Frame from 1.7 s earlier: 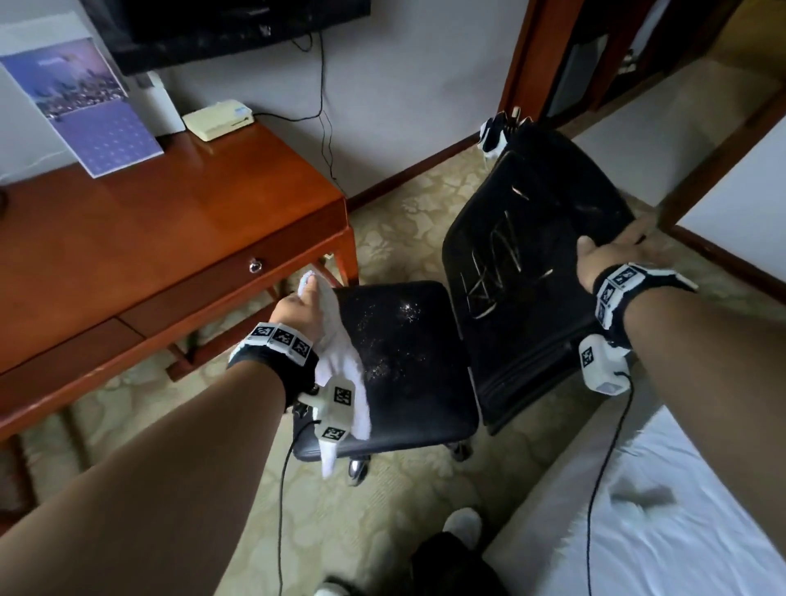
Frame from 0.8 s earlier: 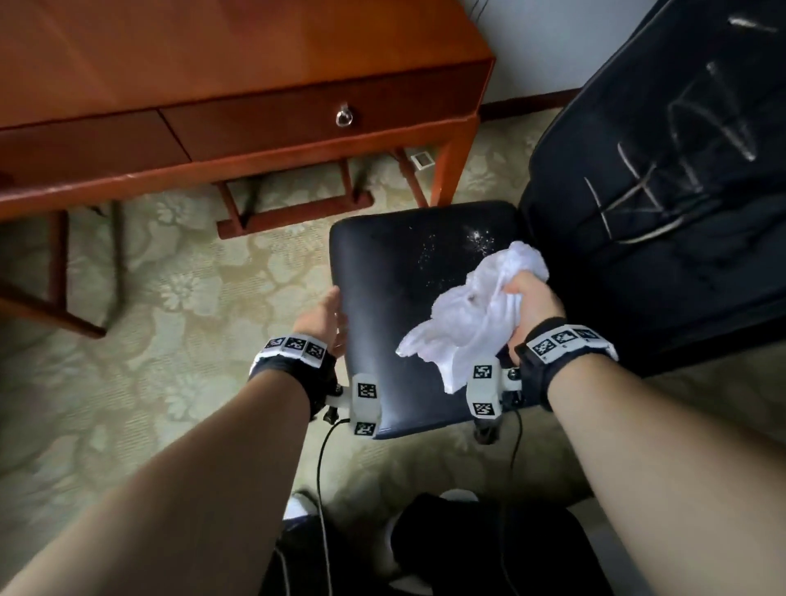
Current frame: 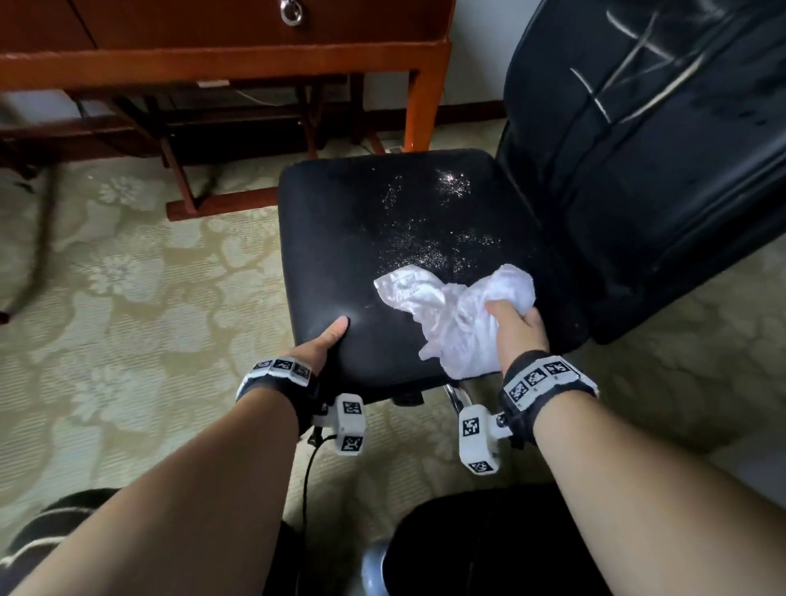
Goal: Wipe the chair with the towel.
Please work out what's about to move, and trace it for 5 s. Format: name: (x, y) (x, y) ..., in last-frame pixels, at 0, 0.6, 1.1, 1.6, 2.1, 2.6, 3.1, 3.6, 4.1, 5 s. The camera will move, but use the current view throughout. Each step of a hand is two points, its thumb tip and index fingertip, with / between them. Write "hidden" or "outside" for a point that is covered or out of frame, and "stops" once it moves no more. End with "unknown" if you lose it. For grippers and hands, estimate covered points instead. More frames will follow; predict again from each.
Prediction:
white towel: (461, 315) (434, 317) (362, 384) (375, 329) (513, 269) (712, 218) (768, 120) outside outside outside
black leather office chair: (528, 227) (525, 231) (484, 262) (492, 195) stops
left hand: (354, 319)/(334, 351) (332, 320)/(319, 351) (254, 399)/(248, 422) (302, 273)/(307, 282) (544, 201)/(490, 199) outside/(694, 134) outside outside outside outside
right hand: (492, 302)/(504, 303) (450, 306)/(462, 313) (380, 370)/(391, 378) (352, 281)/(395, 241) (716, 148)/(666, 212) outside/(785, 229) outside outside outside outside

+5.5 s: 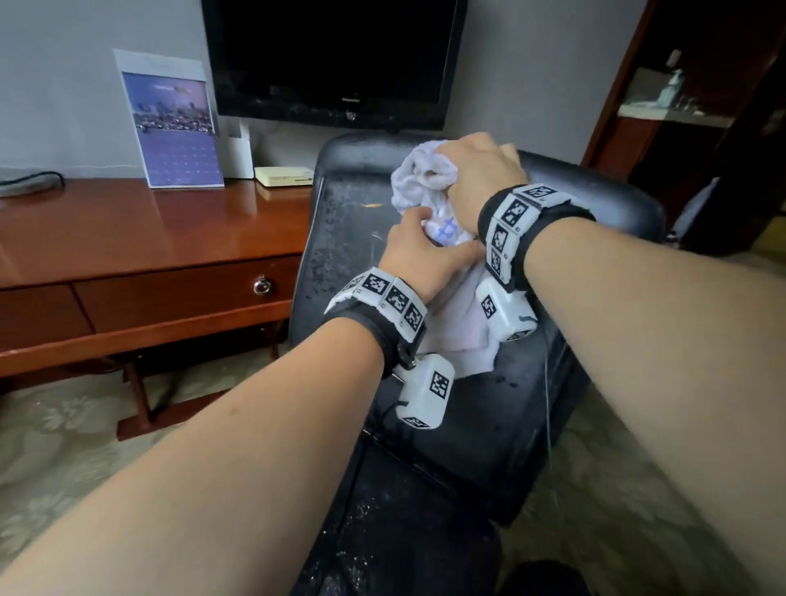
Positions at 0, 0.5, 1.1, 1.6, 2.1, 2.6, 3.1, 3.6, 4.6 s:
white towel: (442, 234) (527, 198) (423, 206) (322, 194) (379, 189) (561, 241) (520, 227) (388, 201) (320, 256)
left hand: (485, 247)/(431, 212) (481, 222)/(482, 210) (422, 231)/(413, 187) (321, 227)/(314, 198) (375, 218)/(367, 190) (566, 277)/(546, 220) (500, 255)/(484, 214) (382, 219)/(370, 194) (313, 301)/(301, 280)
right hand: (449, 191)/(439, 183) (528, 205)/(556, 138) (431, 198)/(451, 171) (330, 199)/(338, 182) (380, 208)/(402, 187) (564, 267)/(582, 233) (534, 218)/(559, 189) (394, 186)/(410, 172) (321, 293)/(331, 274)

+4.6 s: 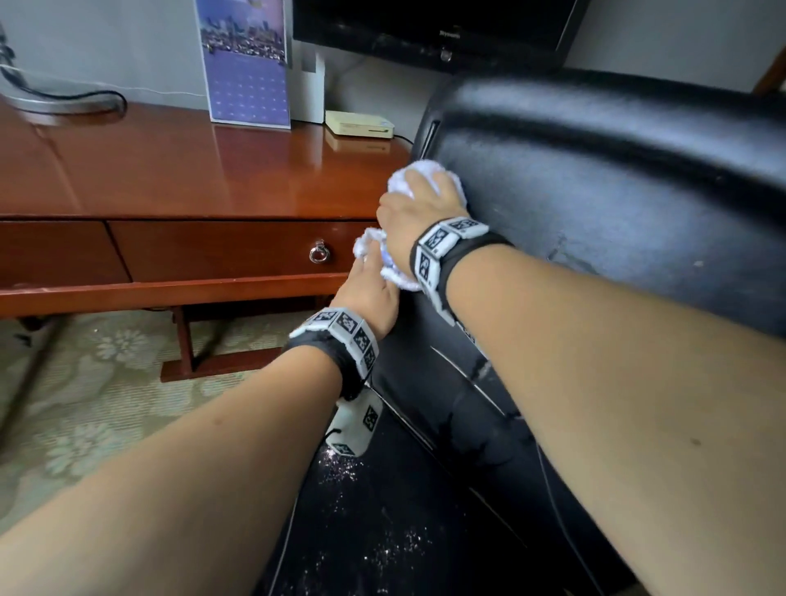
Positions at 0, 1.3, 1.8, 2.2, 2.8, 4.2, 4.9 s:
white towel: (399, 227) (416, 237) (676, 321) outside outside (522, 211) (763, 352)
left hand: (382, 284)/(370, 254) (412, 280)/(423, 243) (671, 397)/(667, 329) outside outside (546, 280)/(517, 199) (765, 464)/(713, 353)
right hand: (396, 277)/(410, 253) (416, 249)/(424, 204) (708, 357)/(718, 271) outside outside (534, 191)/(550, 155) (784, 397)/outside

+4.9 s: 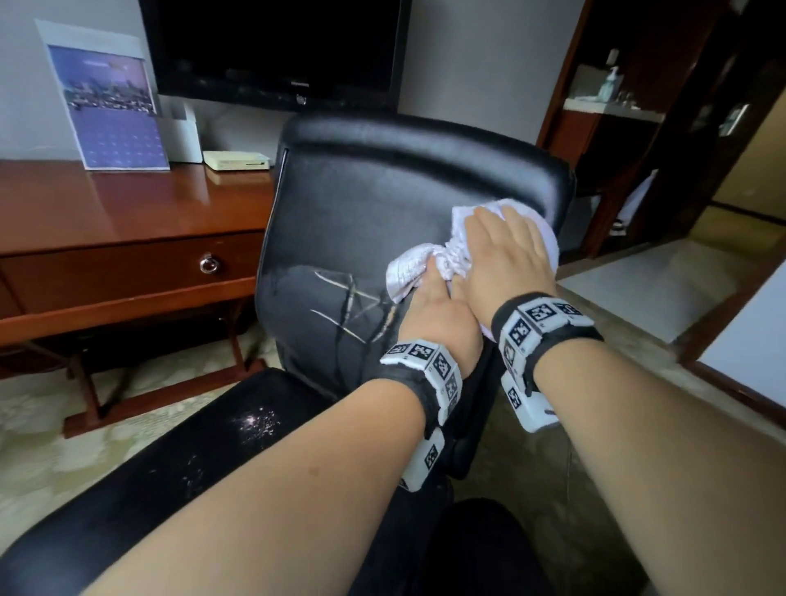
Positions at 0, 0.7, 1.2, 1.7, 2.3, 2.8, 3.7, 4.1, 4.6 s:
white towel: (457, 252) (333, 285) (287, 276) (281, 289) (414, 309) (456, 319) (397, 423) (402, 412) (433, 309)
left hand: (474, 313)/(446, 262) (359, 335)/(334, 294) (316, 316)/(283, 288) (284, 346)/(284, 346) (434, 355)/(430, 345) (453, 340)/(438, 340) (386, 418)/(375, 409) (384, 380)/(383, 391) (408, 297)/(409, 306)
right hand: (465, 271)/(471, 229) (342, 297)/(331, 260) (284, 290)/(277, 261) (269, 320)/(269, 312) (420, 309)/(402, 288) (455, 330)/(497, 294) (410, 410)/(420, 418) (410, 392)/(411, 409) (460, 272)/(454, 274)

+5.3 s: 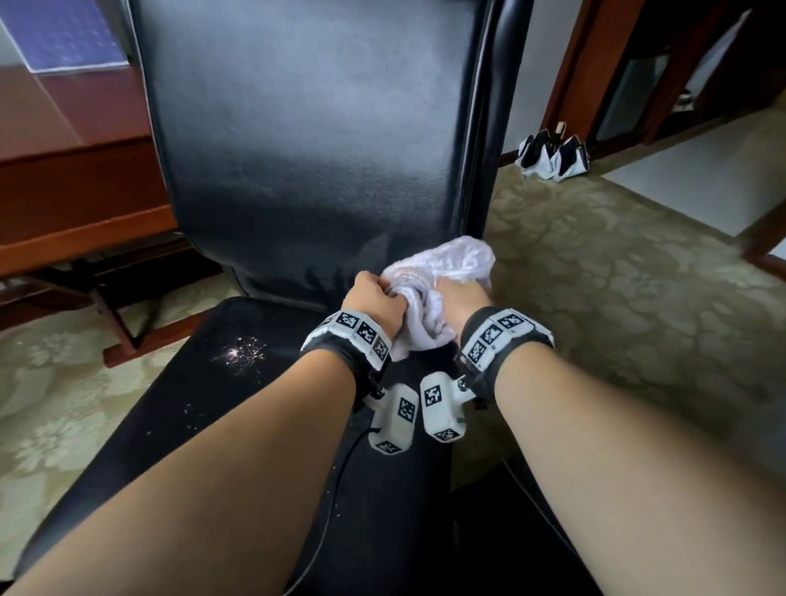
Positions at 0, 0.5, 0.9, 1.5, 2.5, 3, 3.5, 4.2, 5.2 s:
white towel: (430, 285) (306, 266) (346, 254) (314, 260) (316, 295) (415, 321) (288, 298) (235, 283) (289, 295)
left hand: (396, 291)/(384, 284) (270, 253)/(284, 260) (322, 242)/(321, 250) (285, 248)/(282, 261) (313, 301)/(316, 299) (382, 332)/(394, 330) (236, 291)/(246, 290) (227, 287)/(215, 276) (275, 287)/(275, 295)
right hand: (437, 279)/(443, 289) (315, 248)/(312, 267) (358, 238)/(353, 245) (312, 250)/(311, 253) (311, 289)/(320, 298) (425, 325)/(425, 326) (297, 286)/(319, 297) (248, 293)/(252, 276) (332, 319)/(325, 317)

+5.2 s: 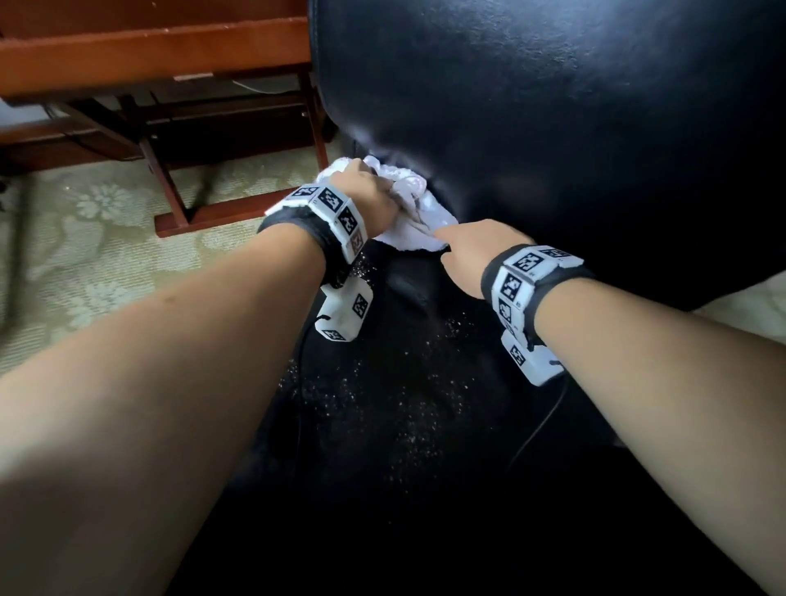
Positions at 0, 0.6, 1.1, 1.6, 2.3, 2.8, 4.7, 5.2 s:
white towel: (405, 206) (544, 279) (723, 341) (537, 262) outside (615, 322) (480, 236) (590, 294)
left hand: (391, 191)/(382, 202) (579, 270)/(556, 272) (732, 361)/(714, 368) (508, 246)/(517, 258) outside (612, 330)/(573, 328) (469, 240)/(468, 243) (591, 309)/(588, 308)
right hand: (460, 255)/(445, 247) (608, 343)/(591, 339) (708, 364)/(697, 366) (555, 279)/(553, 257) outside (622, 342)/(611, 320) (476, 287)/(479, 278) (584, 355)/(572, 329)

